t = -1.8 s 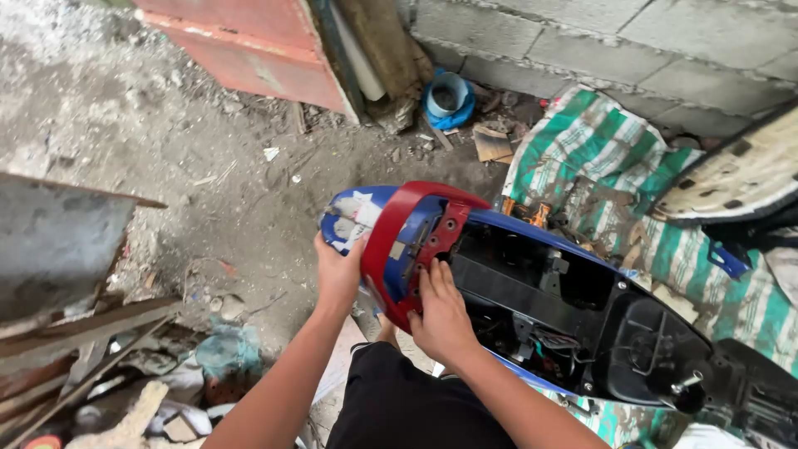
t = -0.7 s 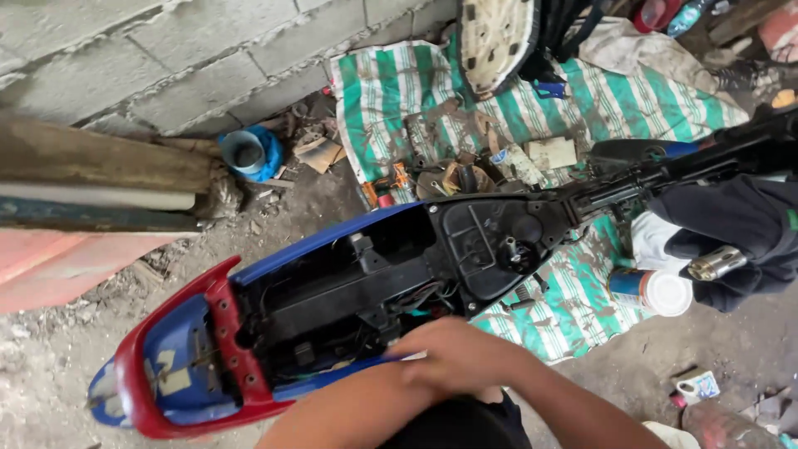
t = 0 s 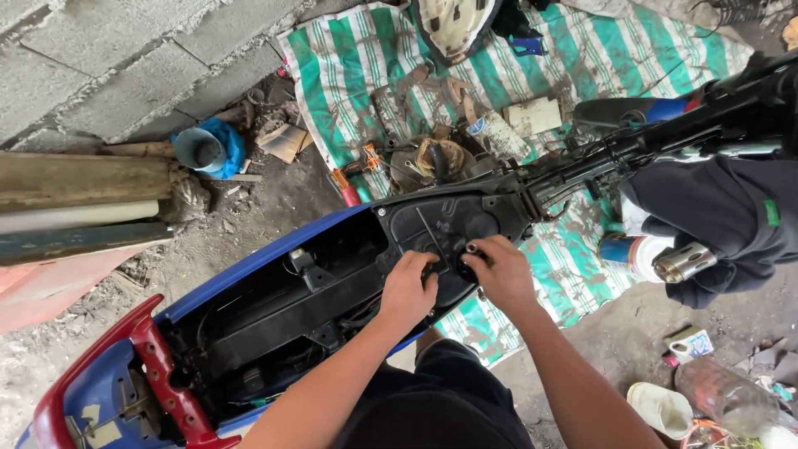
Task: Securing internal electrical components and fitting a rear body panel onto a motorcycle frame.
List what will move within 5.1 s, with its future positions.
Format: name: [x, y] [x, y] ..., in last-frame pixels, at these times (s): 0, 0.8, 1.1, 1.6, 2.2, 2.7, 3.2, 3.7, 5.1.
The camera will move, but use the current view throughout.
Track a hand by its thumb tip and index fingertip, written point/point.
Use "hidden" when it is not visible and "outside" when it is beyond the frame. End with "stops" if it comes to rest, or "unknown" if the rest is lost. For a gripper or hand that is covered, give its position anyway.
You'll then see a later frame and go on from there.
chrome socket: [473, 249] [501, 265] [501, 264] [520, 281] [479, 273] [482, 268] [491, 269] hidden [463, 268]
small red washer: hidden hidden hidden [461, 267] [433, 281] hidden hidden hidden hidden
left hand: [433, 275]/[436, 259] [462, 257]/[455, 264] [468, 256]/[463, 254] [456, 264]/[457, 255] [430, 278]/[440, 272] [457, 277]/[451, 283] [450, 251]/[445, 264] [463, 279]/[444, 256] [465, 282]/[454, 263]
right hand: [464, 256]/[469, 246] [485, 268]/[488, 256] [487, 268]/[488, 258] [506, 278]/[499, 272] [485, 273]/[476, 268] [490, 266]/[479, 267] [491, 274]/[479, 265] [484, 273]/[466, 266] [474, 268]/[483, 281]

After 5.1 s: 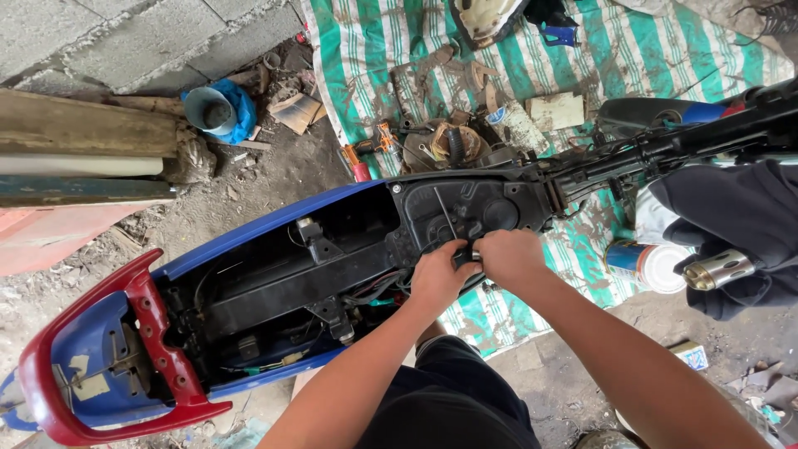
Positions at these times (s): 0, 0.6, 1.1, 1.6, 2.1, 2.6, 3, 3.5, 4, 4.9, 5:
chrome socket: [475, 254] [486, 252] [555, 274] [540, 297] [532, 319] [525, 317] [533, 310] [515, 281] [499, 278] [544, 270] [532, 268]
small silver bolt: hidden hidden [507, 280] [496, 292] [488, 320] [482, 312] [488, 306] [463, 290] [466, 305] [463, 299] [459, 296]
left hand: [477, 268]/[466, 248] [480, 266]/[465, 247] [446, 242]/[483, 256] [495, 312]/[488, 286] [485, 317]/[486, 319] [475, 290]/[476, 322] [492, 317]/[480, 298] [466, 294]/[469, 293] [468, 306]/[471, 305] [468, 301]/[469, 303] [465, 299]/[465, 301]
right hand: [487, 256]/[494, 270] [485, 256]/[484, 256] [516, 280]/[515, 262] [504, 297]/[506, 284] [498, 321]/[498, 315] [494, 320]/[497, 308] [503, 310]/[506, 303] [508, 276]/[504, 269] [499, 298]/[500, 253] [530, 267]/[527, 258] [518, 262]/[514, 252]

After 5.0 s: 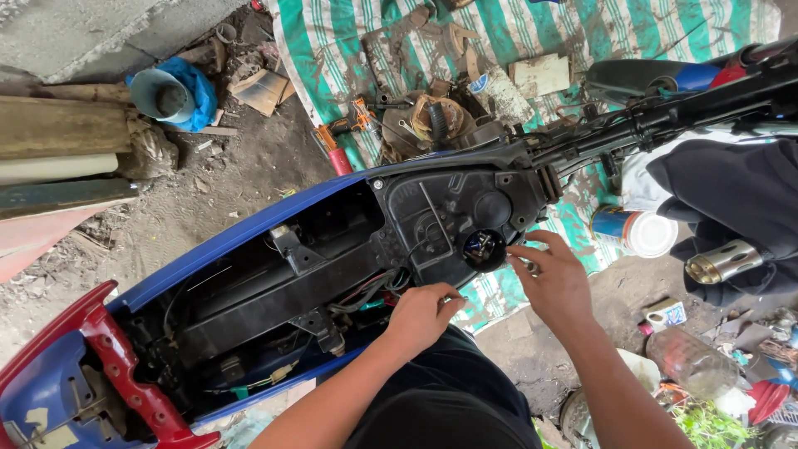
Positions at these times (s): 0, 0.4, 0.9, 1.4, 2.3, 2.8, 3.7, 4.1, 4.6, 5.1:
chrome socket: [530, 266] [542, 253] [557, 236] hidden hidden [485, 299] [487, 279] [476, 174] [470, 194] [464, 197]
small silver bolt: [454, 298] [450, 300] [448, 303] [441, 305] [429, 307] [395, 336] [374, 338] [411, 308] [401, 295] [408, 289]
left hand: [461, 301]/[460, 302] [457, 305]/[458, 301] [456, 307]/[457, 305] [457, 309]/[459, 306] [421, 315]/[427, 311] [388, 333]/[376, 362] [371, 349]/[377, 342] [405, 322]/[410, 316] [402, 307]/[403, 303] [407, 299]/[410, 294]
right hand: [515, 259]/[510, 249] [491, 249]/[489, 240] [536, 239]/[526, 234] [489, 238]/[491, 245] [487, 231]/[492, 238] [426, 333]/[419, 324] [485, 326]/[486, 288] [473, 206]/[473, 180] [468, 216]/[462, 201] [461, 219]/[458, 180]

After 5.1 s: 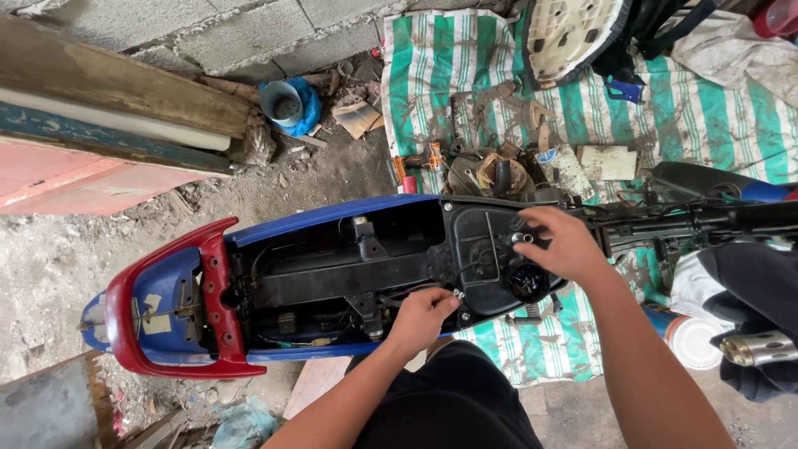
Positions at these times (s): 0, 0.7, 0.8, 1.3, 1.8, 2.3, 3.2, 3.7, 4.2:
small silver bolt: [456, 294] [373, 323] [360, 327] [288, 351] [284, 370] [253, 395] [315, 362] [304, 365] [277, 356]
small red washer: hidden hidden hidden [229, 375] [238, 375] [263, 369] [309, 359] [297, 365] [276, 358]
left hand: [455, 300]/[456, 301] [397, 325]/[406, 317] [363, 339]/[379, 332] [214, 360]/[249, 347] [229, 371]/[253, 354] [255, 379]/[288, 350] [289, 353]/[313, 346] [288, 359]/[295, 369] [268, 342]/[268, 369]
right hand: [517, 248]/[522, 215] [441, 317]/[430, 309] [420, 327]/[411, 326] [288, 358]/[277, 363] [278, 375]/[274, 364] [244, 396]/[242, 391] [306, 370]/[307, 352] [293, 375]/[298, 357] [278, 367]/[277, 336]

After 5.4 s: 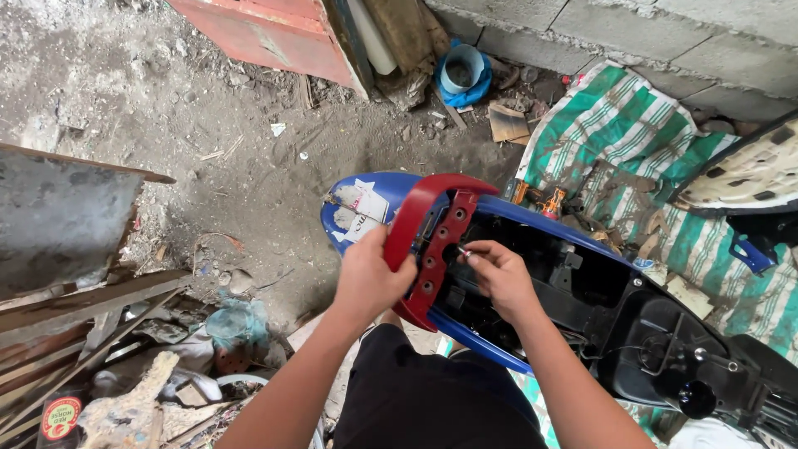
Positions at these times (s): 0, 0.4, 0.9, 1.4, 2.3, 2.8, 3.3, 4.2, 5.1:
red motorcycle grab rail: [435, 251] [494, 283] [497, 278] [432, 252] [427, 249] [427, 254] [424, 253] [425, 255] [437, 249]
small silver bolt: [464, 252] [524, 285] [517, 300] [464, 252] [437, 233] hidden hidden hidden [439, 231]
small red washer: [461, 257] [521, 289] [515, 305] [466, 255] hidden hidden hidden hidden hidden
left hand: [414, 264]/[395, 251] [507, 348]/[501, 354] [491, 333]/[485, 311] [411, 254]/[405, 257] [399, 246]/[392, 249] [391, 242]/[388, 245] [397, 235]/[390, 238] [395, 233]/[389, 238] [437, 298]/[452, 288]
right hand: [469, 258]/[465, 245] [530, 291]/[530, 281] [524, 307]/[521, 298] [465, 259]/[464, 247] [439, 234]/[440, 224] [448, 236]/[445, 229] [445, 236]/[444, 232] [449, 237]/[443, 229] [519, 316]/[511, 296]

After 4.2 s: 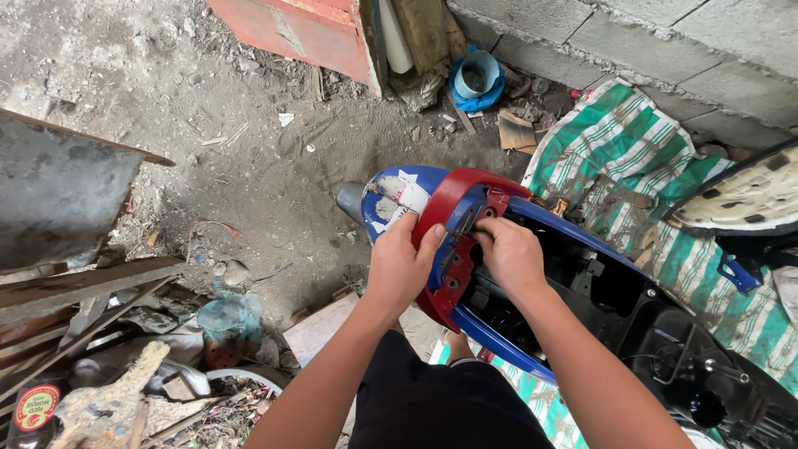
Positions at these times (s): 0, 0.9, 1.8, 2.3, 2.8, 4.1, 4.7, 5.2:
left hand: [437, 227]/[427, 233] [481, 295]/[494, 286] [541, 359]/[537, 359] [522, 357]/[517, 358] [538, 347]/[546, 348] [430, 295]/[423, 293] [436, 277]/[406, 282] [425, 277]/[400, 265]
right hand: [480, 236]/[475, 228] [546, 319]/[537, 299] [678, 376]/[666, 384] [668, 369]/[678, 369] [683, 364]/[671, 373] [496, 240]/[508, 251] [493, 238]/[497, 239] [505, 232]/[489, 233]

